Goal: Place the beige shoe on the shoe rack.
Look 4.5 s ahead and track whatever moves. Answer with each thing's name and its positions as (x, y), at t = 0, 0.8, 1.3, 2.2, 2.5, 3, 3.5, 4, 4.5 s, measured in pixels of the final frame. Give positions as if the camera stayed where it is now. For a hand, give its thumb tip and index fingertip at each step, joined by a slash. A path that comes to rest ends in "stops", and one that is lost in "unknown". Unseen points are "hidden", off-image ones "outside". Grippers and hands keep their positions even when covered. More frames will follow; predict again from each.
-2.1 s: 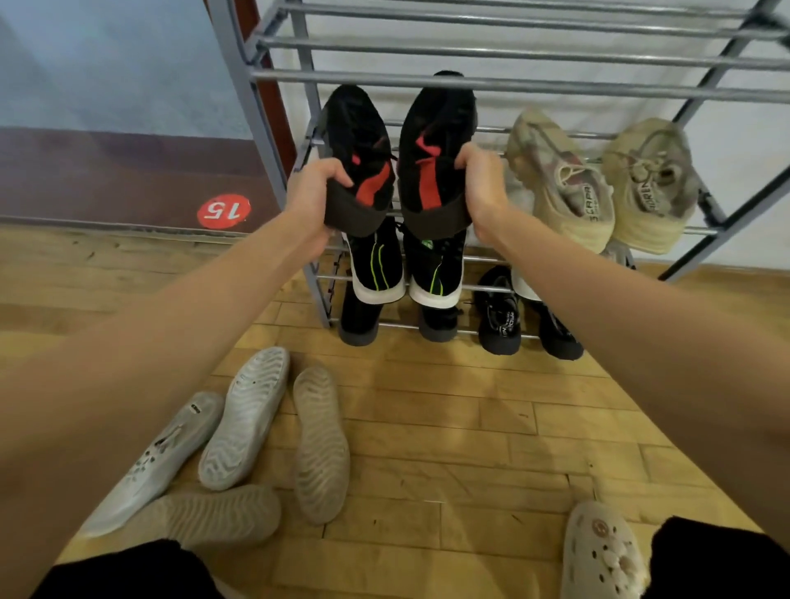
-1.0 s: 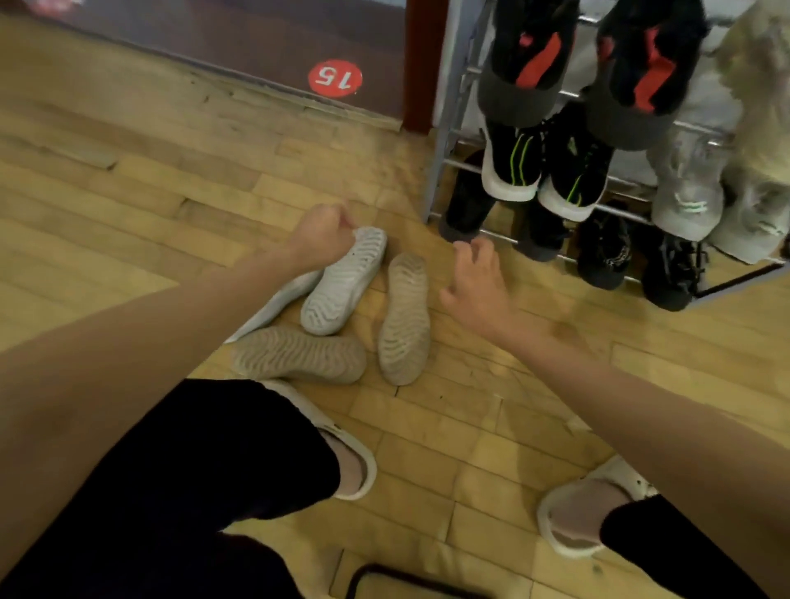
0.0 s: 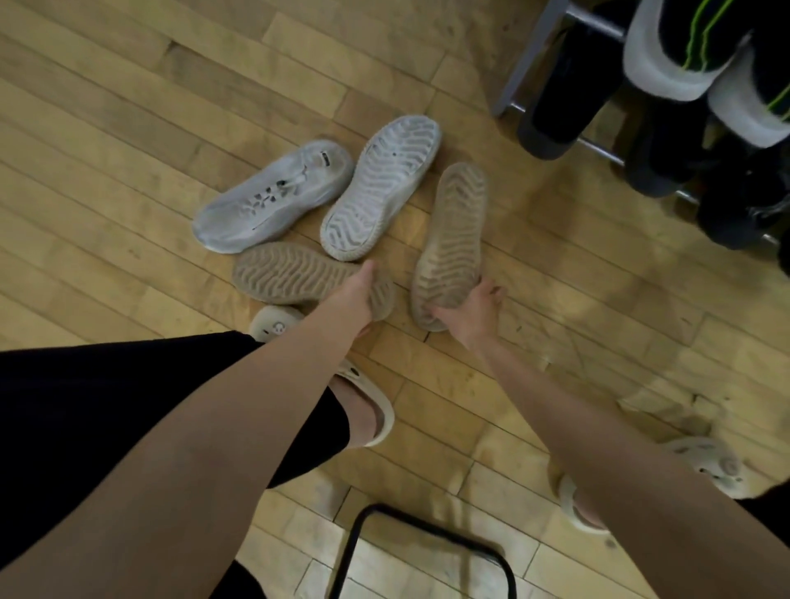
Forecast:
beige knit shoe: (309, 279) (406, 275) outside hidden hidden hidden hidden hidden hidden
beige knit shoe: (451, 245) (613, 327) outside hidden hidden hidden hidden hidden hidden
left hand: (380, 262)/(361, 291) (510, 336)/(414, 306) (778, 597)/(691, 378) unknown
right hand: (423, 310)/(478, 283) (698, 316)/(670, 308) outside unknown

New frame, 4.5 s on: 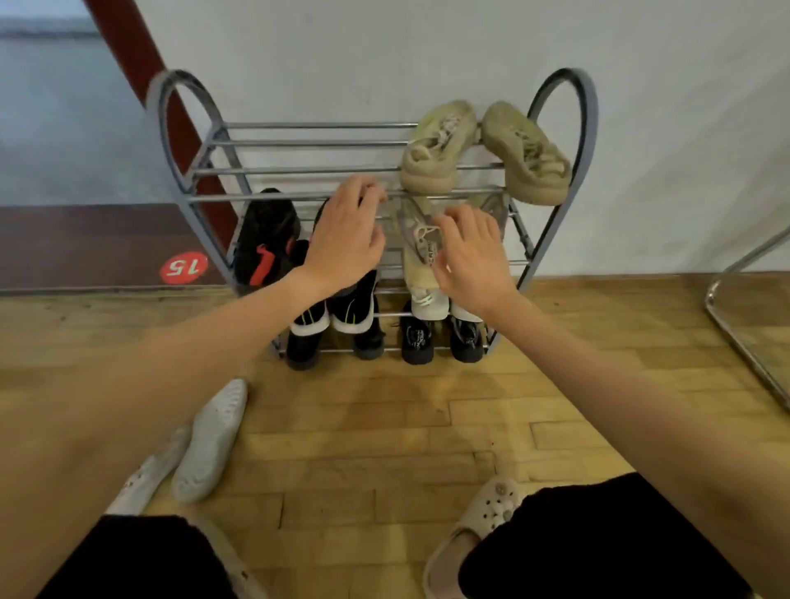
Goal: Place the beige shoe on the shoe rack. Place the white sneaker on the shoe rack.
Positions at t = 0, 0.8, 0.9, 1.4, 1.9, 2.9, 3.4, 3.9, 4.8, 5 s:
white knit sneaker: (151, 473) (151, 473) (151, 473) (152, 473) (182, 471) (277, 462) (266, 474) (244, 418) (218, 155) (239, 127)
white knit sneaker: (211, 438) (211, 438) (211, 438) (211, 432) (247, 414) (328, 446) (329, 447) (350, 389) (338, 120) (324, 104)
left hand: (378, 225)/(381, 199) (93, 487)/(79, 463) (94, 510)/(75, 480) (141, 524)/(110, 488) (152, 515)/(138, 476) (281, 451)/(235, 462) (305, 472)/(262, 478) (187, 465)/(228, 440) (206, 127)/(210, 144) (219, 104)/(229, 120)
right hand: (445, 255)/(442, 226) (212, 482)/(208, 447) (197, 486)/(206, 448) (182, 480)/(234, 452) (260, 458)/(269, 432) (358, 496)/(366, 453) (350, 489)/(371, 449) (355, 423)/(398, 398) (324, 146)/(392, 158) (304, 117)/(366, 131)

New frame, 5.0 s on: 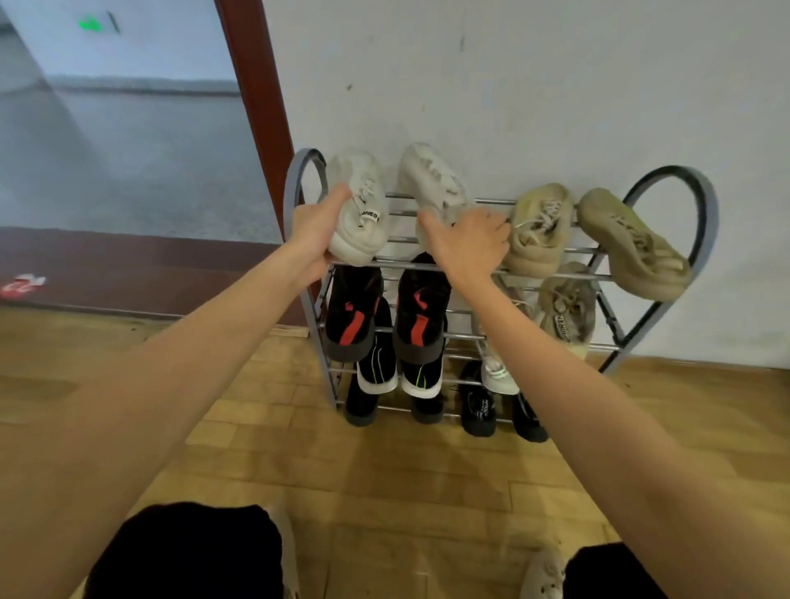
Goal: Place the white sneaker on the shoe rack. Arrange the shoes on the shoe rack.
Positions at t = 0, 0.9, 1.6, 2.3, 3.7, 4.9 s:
beige knit shoe: (539, 230) (539, 230) (539, 230) (529, 228) (558, 227) (564, 230)
beige knit shoe: (633, 243) (633, 243) (633, 243) (618, 233) (620, 228) (627, 237)
white knit sneaker: (436, 191) (419, 216) (415, 226) stops
left hand: (355, 193)/(357, 204) (378, 272)/(363, 233) (393, 239)/(365, 191) (542, 278)/(536, 241) (580, 281)/(577, 232) (528, 365)/(509, 326)
right hand: (425, 206)/(475, 218) (401, 249)/(419, 223) (442, 245)/(456, 212) (624, 277)/(638, 265) (625, 281)/(624, 246) (563, 341)/(580, 329)

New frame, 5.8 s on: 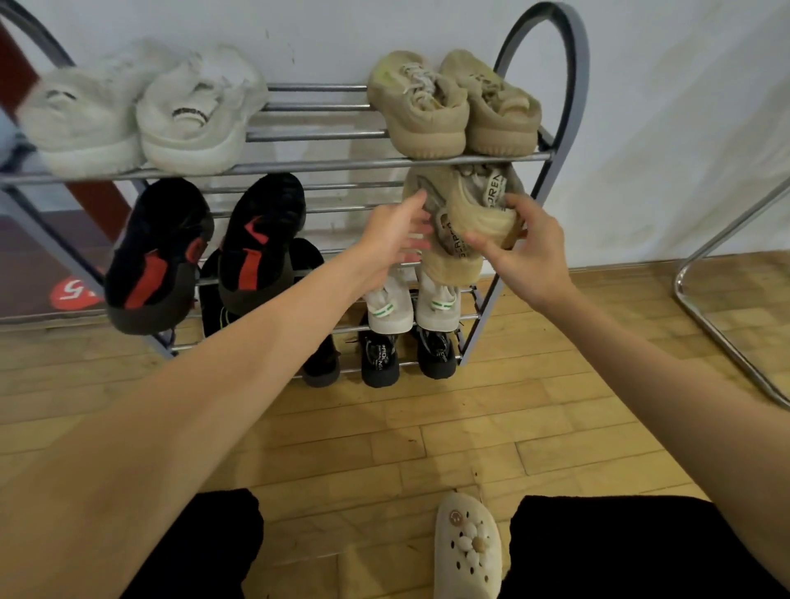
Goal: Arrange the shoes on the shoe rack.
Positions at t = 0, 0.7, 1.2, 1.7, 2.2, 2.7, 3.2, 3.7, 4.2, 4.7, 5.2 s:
black sneaker with red stripe: (158, 254) (158, 254) (158, 254) (158, 254) (158, 254) (158, 254) (160, 252) (172, 245) (255, 233) (242, 211) (239, 221)
black sneaker with red stripe: (260, 241) (260, 241) (260, 241) (260, 241) (260, 241) (260, 241) (242, 245) (263, 236) (298, 200) (177, 234) (126, 231)
cream sneaker with lettered tongue: (444, 241) (433, 210) (465, 205) (473, 216) stops
cream sneaker with lettered tongue: (484, 205) (359, 216) (382, 209) (415, 217) stops
left hand: (427, 198)/(430, 220) (359, 233)/(356, 235) (384, 236)/(385, 237) (416, 237)/(415, 237) (416, 246)/(410, 246) (225, 247)/(246, 247) (117, 306)/(92, 321) (156, 287)/(163, 281) (229, 267)/(224, 277) (178, 250)/(196, 260) (130, 243)/(144, 250)
right hand: (463, 231)/(492, 197) (414, 256)/(451, 213) (444, 238)/(467, 227) (466, 263)/(484, 228) (469, 264)/(482, 237) (363, 276)/(368, 243) (258, 277)/(265, 279) (303, 261)/(300, 267) (334, 241)/(324, 251) (221, 238)/(216, 251) (216, 282)/(256, 229)

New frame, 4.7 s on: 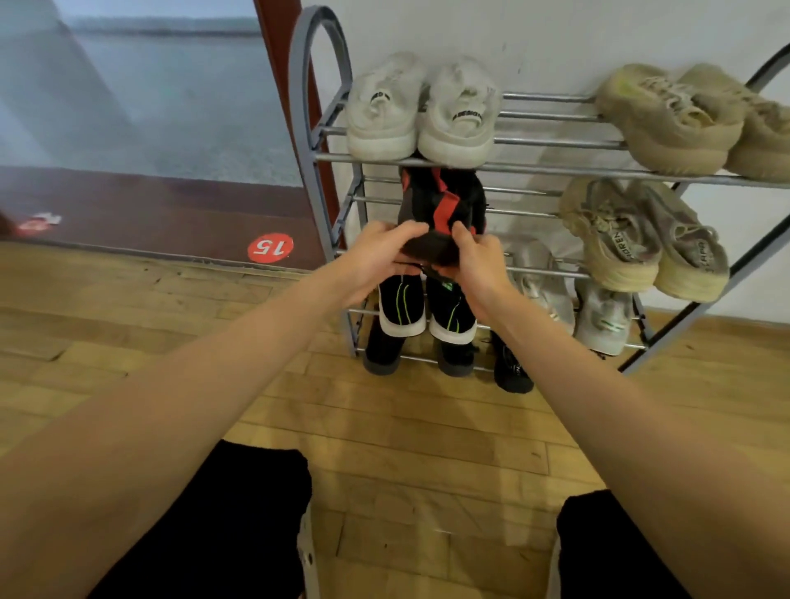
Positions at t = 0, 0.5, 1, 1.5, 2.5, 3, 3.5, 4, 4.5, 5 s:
black sneaker with red stripe: (469, 204) (452, 212) (448, 211) (431, 210) (431, 231) stops
black sneaker with red stripe: (434, 216) (391, 208) (377, 211) (376, 209) (371, 226) stops
black sneaker with green lines: (402, 304) (402, 304) (402, 304) (402, 304) (400, 295) (379, 290) stops
black sneaker with green lines: (452, 309) (452, 309) (452, 309) (452, 309) (453, 295) (436, 288) (427, 292) stops
black shoe with gray sole: (456, 358) (456, 358) (456, 358) (456, 358) (456, 358) (456, 358) (456, 358) (456, 358) (454, 339) (418, 345)
left hand: (424, 229)/(427, 239) (373, 218)/(381, 225) (361, 234)/(369, 234) (355, 232)/(352, 229) (403, 317)/(393, 315) (355, 310)/(353, 301) (362, 302)/(356, 301) (375, 356)/(366, 349) (380, 350)/(369, 356) (380, 343)/(367, 348)
right hand: (455, 225)/(440, 235) (428, 261)/(466, 221) (421, 250)/(449, 224) (406, 250)/(436, 216) (454, 320)/(458, 326) (445, 307)/(442, 310) (433, 308)/(448, 311) (468, 380)/(463, 389) (454, 351)/(468, 363) (411, 354)/(425, 360)

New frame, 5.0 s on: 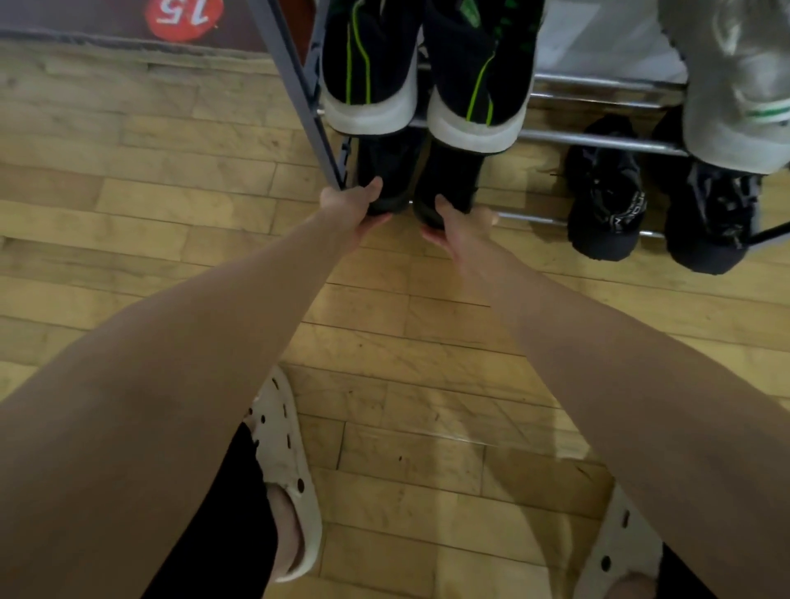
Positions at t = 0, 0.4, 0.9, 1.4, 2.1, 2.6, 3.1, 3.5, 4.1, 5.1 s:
black shoe with gray sole: (448, 183) (443, 179) (464, 160) stops
black lace-up shoe: (606, 189) (606, 189) (606, 189) (614, 203) (651, 199) (652, 200) (699, 211) stops
black lace-up shoe: (710, 212) (710, 212) (710, 212) (707, 218) (743, 217) (744, 213) outside stops
white sneaker with green stripes: (734, 86) (734, 86) (734, 86) (734, 86) (734, 86) (734, 86) (734, 86) (731, 82) (739, 69) outside
white sneaker with green stripes: outside outside outside outside outside outside outside outside outside (630, 84)
left hand: (385, 181)/(363, 189) (374, 194)/(366, 203) (507, 250)/(477, 246) (624, 232)/(595, 235) (665, 218)/(622, 210) (668, 214)/(623, 232) (657, 195)/(649, 195) outside/(712, 111) (784, 120)/(751, 115) (663, 106)/(618, 120)
right hand: (437, 199)/(460, 209) (436, 191)/(456, 206) (648, 309)/(626, 313) (725, 236)/(700, 258) (747, 235)/(727, 239) (723, 221)/(717, 233) outside/(788, 264) outside outside (775, 142)/outside

